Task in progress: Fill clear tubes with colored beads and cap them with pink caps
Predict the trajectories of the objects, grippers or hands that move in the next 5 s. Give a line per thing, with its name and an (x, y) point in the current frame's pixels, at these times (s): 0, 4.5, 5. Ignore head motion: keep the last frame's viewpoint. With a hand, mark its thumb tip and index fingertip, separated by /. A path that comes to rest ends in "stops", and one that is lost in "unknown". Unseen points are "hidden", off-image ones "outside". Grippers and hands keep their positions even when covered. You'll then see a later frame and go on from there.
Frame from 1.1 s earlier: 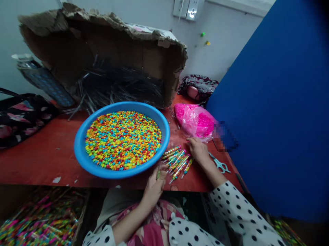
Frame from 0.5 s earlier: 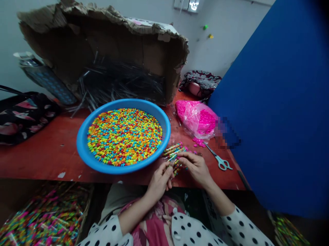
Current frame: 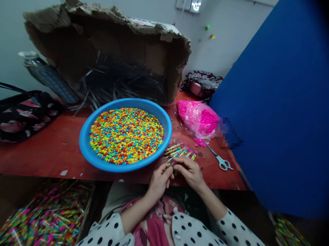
bunch of clear plastic tubes: hidden (176, 109) (158, 108)
left hand: (173, 167)/(174, 169) (73, 164)/(82, 157) (136, 112)/(138, 106)
right hand: (176, 166)/(173, 160) (174, 111)/(174, 107) (162, 112)/(160, 102)

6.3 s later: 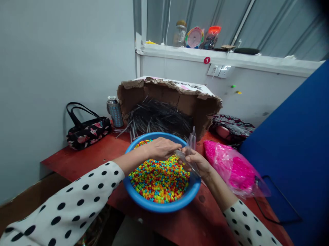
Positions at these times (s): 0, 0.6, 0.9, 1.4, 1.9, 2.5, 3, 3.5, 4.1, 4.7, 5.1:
bunch of clear plastic tubes: (188, 154) (185, 149) (180, 150) (187, 153) (184, 155) (181, 156) (179, 158) (172, 153) (184, 160) (175, 157) (175, 158)
single clear plastic tube: hidden hidden hidden hidden hidden (211, 173) (211, 173) (211, 173) (211, 173) (211, 173) (227, 164)
left hand: (174, 154)/(183, 149) (171, 148)/(171, 144) (178, 139)/(173, 146) (176, 155)/(177, 155) (166, 156)/(167, 157) (179, 163)/(184, 167) (171, 154)/(171, 158) (184, 157)/(178, 154) (198, 159)/(193, 152) (187, 159)/(180, 147) (186, 159)/(179, 147)
right hand: (186, 160)/(183, 153) (185, 148)/(187, 142) (181, 149)/(183, 142) (182, 153)/(180, 148) (178, 152)/(178, 148) (172, 149)/(170, 149) (174, 156)/(174, 163) (177, 140)/(169, 142) (187, 141)/(184, 140) (197, 174)/(196, 172) (210, 167)/(208, 165)

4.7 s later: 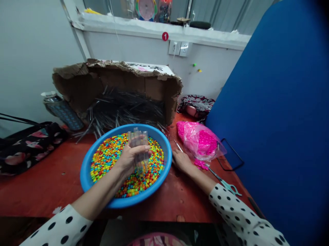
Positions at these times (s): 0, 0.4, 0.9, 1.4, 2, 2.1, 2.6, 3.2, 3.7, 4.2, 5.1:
bunch of clear plastic tubes: (139, 150) (140, 150) (139, 149) (137, 149) (188, 175) (184, 171) (189, 176) (189, 178) (195, 177) (156, 152) (126, 154)
single clear plastic tube: (179, 147) (177, 144) (176, 151) (168, 136) (200, 167) (197, 174) hidden hidden hidden hidden hidden
left hand: (151, 148)/(145, 137) (150, 148)/(145, 137) (150, 147)/(143, 137) (148, 146)/(142, 136) (202, 185)/(188, 159) (198, 180)/(187, 162) (201, 188)/(193, 167) (197, 194)/(186, 163) (212, 189)/(185, 152) (168, 160)/(145, 130) (92, 184)/(96, 170)
right hand: (171, 157)/(170, 155) (181, 147)/(180, 145) (179, 149)/(177, 149) (166, 141)/(170, 142) (201, 169)/(197, 164) (201, 179)/(197, 171) (186, 188)/(190, 168) (182, 188)/(185, 166) unknown

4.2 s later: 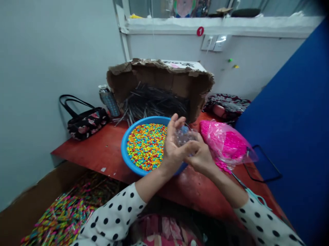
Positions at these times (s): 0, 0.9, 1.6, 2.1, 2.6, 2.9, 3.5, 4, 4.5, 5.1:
bunch of clear plastic tubes: (184, 138) (152, 140) (159, 147) (158, 140) (153, 139) (153, 135) (152, 136) (154, 135) stops
left hand: (197, 141)/(178, 117) (130, 154)/(133, 144) (130, 155)/(134, 146) (130, 155)/(134, 146) (131, 154)/(134, 146) (134, 152)/(136, 145) (147, 139)/(147, 137) stops
right hand: (180, 154)/(185, 134) (156, 149)/(151, 139) (161, 151)/(157, 148) (165, 150)/(160, 143) (153, 152)/(151, 147) (153, 147)/(150, 143) (155, 150)/(146, 140) (152, 147)/(147, 137) (152, 147)/(148, 135) (153, 146)/(148, 134)

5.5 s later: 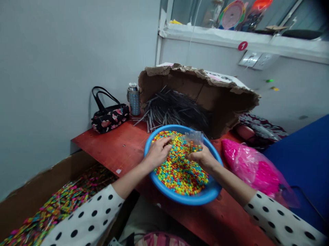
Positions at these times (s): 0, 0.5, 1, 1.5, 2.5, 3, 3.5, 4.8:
bunch of clear plastic tubes: (193, 146) (202, 142) (201, 143) (199, 144) (183, 153) (182, 144) hidden hidden
small bunch of bead-filled tubes: (169, 140) (183, 161) (180, 145) (176, 142) (161, 139) (160, 140) (167, 141) (165, 141)
left hand: (172, 146)/(176, 143) (180, 169)/(183, 172) (185, 146)/(185, 146) (183, 140)/(181, 142) (171, 135)/(167, 137) (169, 137)/(166, 139) (176, 143)/(172, 143) (176, 143)/(172, 141)
right hand: (189, 156)/(187, 143) (196, 153)/(197, 142) (195, 153)/(195, 143) (195, 154)/(192, 143) (190, 159)/(183, 153) (182, 158)/(180, 153) unknown

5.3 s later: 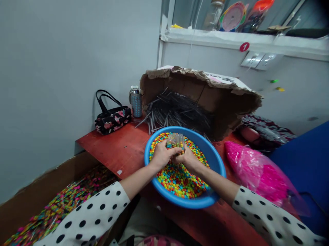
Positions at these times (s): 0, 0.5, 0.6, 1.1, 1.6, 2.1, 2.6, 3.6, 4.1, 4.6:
bunch of clear plastic tubes: (178, 144) (181, 146) (183, 146) (186, 151) (182, 146) (184, 146) (182, 147) (180, 154) (182, 146) (178, 149)
small bunch of bead-filled tubes: (170, 144) (163, 143) (163, 143) (160, 143) (160, 143) (161, 143) (161, 143) (163, 141) (164, 142) (169, 145)
left hand: (182, 149)/(177, 145) (174, 141)/(169, 142) (174, 141)/(169, 141) (169, 139)/(166, 141) (169, 139)/(166, 141) (170, 143)/(167, 141) (171, 140)/(167, 142) (172, 142)/(171, 139) (173, 143)/(171, 144) (177, 147)/(176, 145)
right hand: (174, 160)/(171, 146) (178, 158)/(174, 146) (182, 158)/(178, 144) (192, 158)/(186, 150) (181, 160)/(177, 150) (189, 159)/(182, 147) (180, 161)/(174, 149) (182, 161)/(177, 157) (181, 161)/(175, 155) (169, 163)/(169, 157)

